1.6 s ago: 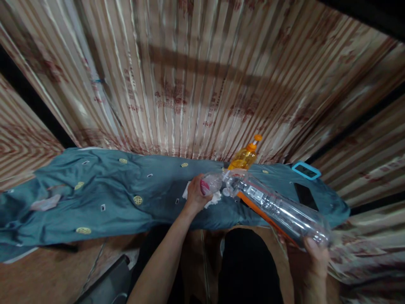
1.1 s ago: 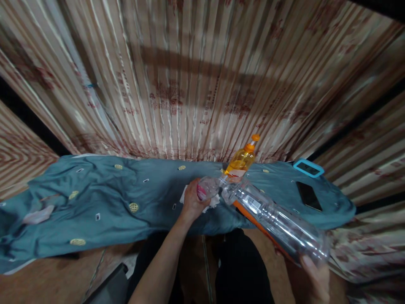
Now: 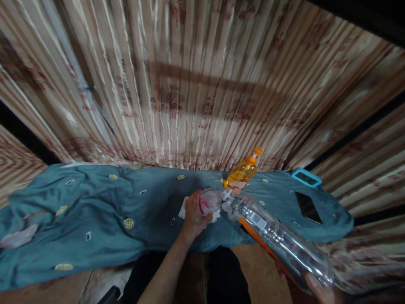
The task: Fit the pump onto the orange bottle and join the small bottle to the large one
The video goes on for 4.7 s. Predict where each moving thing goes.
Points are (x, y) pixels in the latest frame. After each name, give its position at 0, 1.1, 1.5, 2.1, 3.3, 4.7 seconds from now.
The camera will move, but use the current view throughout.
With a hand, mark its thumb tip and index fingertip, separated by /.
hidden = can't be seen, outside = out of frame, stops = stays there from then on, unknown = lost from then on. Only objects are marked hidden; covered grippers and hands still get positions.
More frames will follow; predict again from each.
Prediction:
large clear plastic bottle with orange label: (280, 241) (286, 244) (287, 243) stops
right hand: (302, 265)/(306, 244) (310, 265)/(302, 244) (319, 275)/(304, 244) (312, 274)/(309, 246) (312, 271)/(317, 240) (313, 271)/(314, 242)

